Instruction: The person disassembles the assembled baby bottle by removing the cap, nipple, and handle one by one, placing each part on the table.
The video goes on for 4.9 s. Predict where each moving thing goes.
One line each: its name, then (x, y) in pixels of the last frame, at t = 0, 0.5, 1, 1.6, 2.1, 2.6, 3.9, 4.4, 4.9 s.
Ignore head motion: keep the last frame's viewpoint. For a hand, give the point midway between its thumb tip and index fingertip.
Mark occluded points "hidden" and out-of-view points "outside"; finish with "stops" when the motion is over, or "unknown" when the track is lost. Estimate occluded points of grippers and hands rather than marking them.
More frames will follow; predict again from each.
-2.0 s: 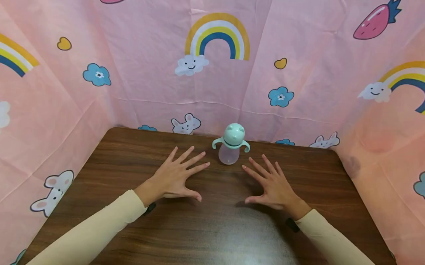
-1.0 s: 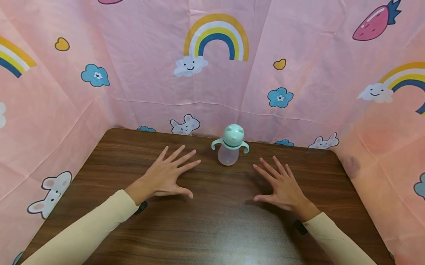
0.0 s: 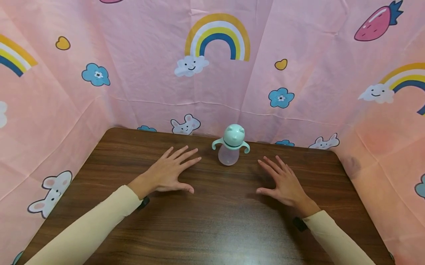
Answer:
left hand: (191, 173) (194, 157) (201, 151) (211, 144) (219, 141) (223, 140) (222, 143) stops
right hand: (251, 175) (250, 164) (247, 156) (240, 148) (234, 140) (229, 138) (228, 142) stops

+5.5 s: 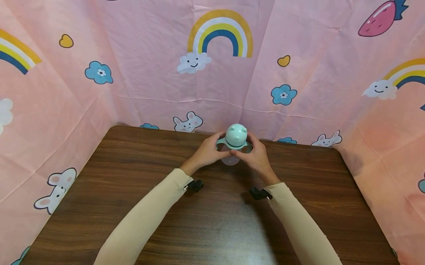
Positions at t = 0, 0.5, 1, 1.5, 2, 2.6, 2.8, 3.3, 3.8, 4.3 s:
right hand: (230, 140) (231, 137) (231, 134) (232, 130) (229, 130) stops

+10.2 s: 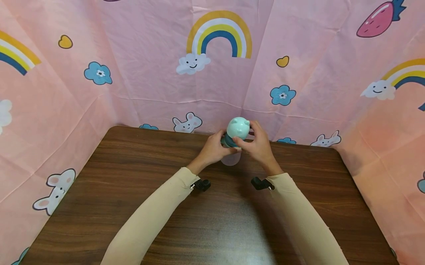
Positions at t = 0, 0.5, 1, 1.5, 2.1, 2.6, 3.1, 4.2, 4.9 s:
mint green domed bottle cap: (238, 128) (241, 127) (244, 126) (246, 124) (249, 123) (253, 124) (257, 127) (266, 135) (268, 140)
right hand: (231, 130) (233, 129) (236, 128) (238, 126) (241, 125) (245, 126) (249, 128) (258, 137) (261, 141)

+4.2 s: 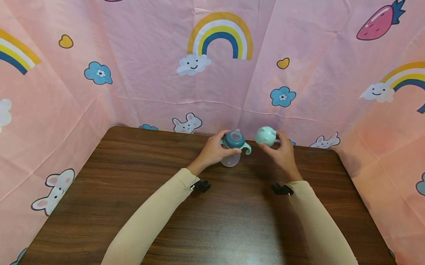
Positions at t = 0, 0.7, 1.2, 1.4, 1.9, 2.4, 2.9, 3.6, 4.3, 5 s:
mint green domed bottle cap: (266, 136) (268, 141) (268, 144) (269, 146) (270, 150) (270, 153) (270, 154) stops
right hand: (257, 138) (261, 142) (261, 146) (263, 147) (264, 151) (265, 153) (264, 155) (264, 156) stops

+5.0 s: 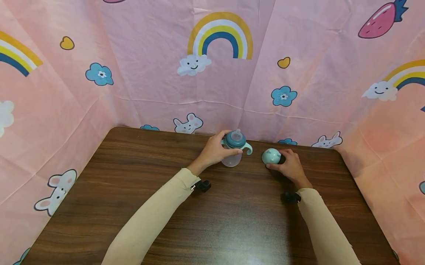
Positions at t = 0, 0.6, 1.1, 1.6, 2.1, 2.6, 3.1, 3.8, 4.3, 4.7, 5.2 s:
right hand: (265, 158) (266, 150) (261, 142) (241, 138) (229, 138) stops

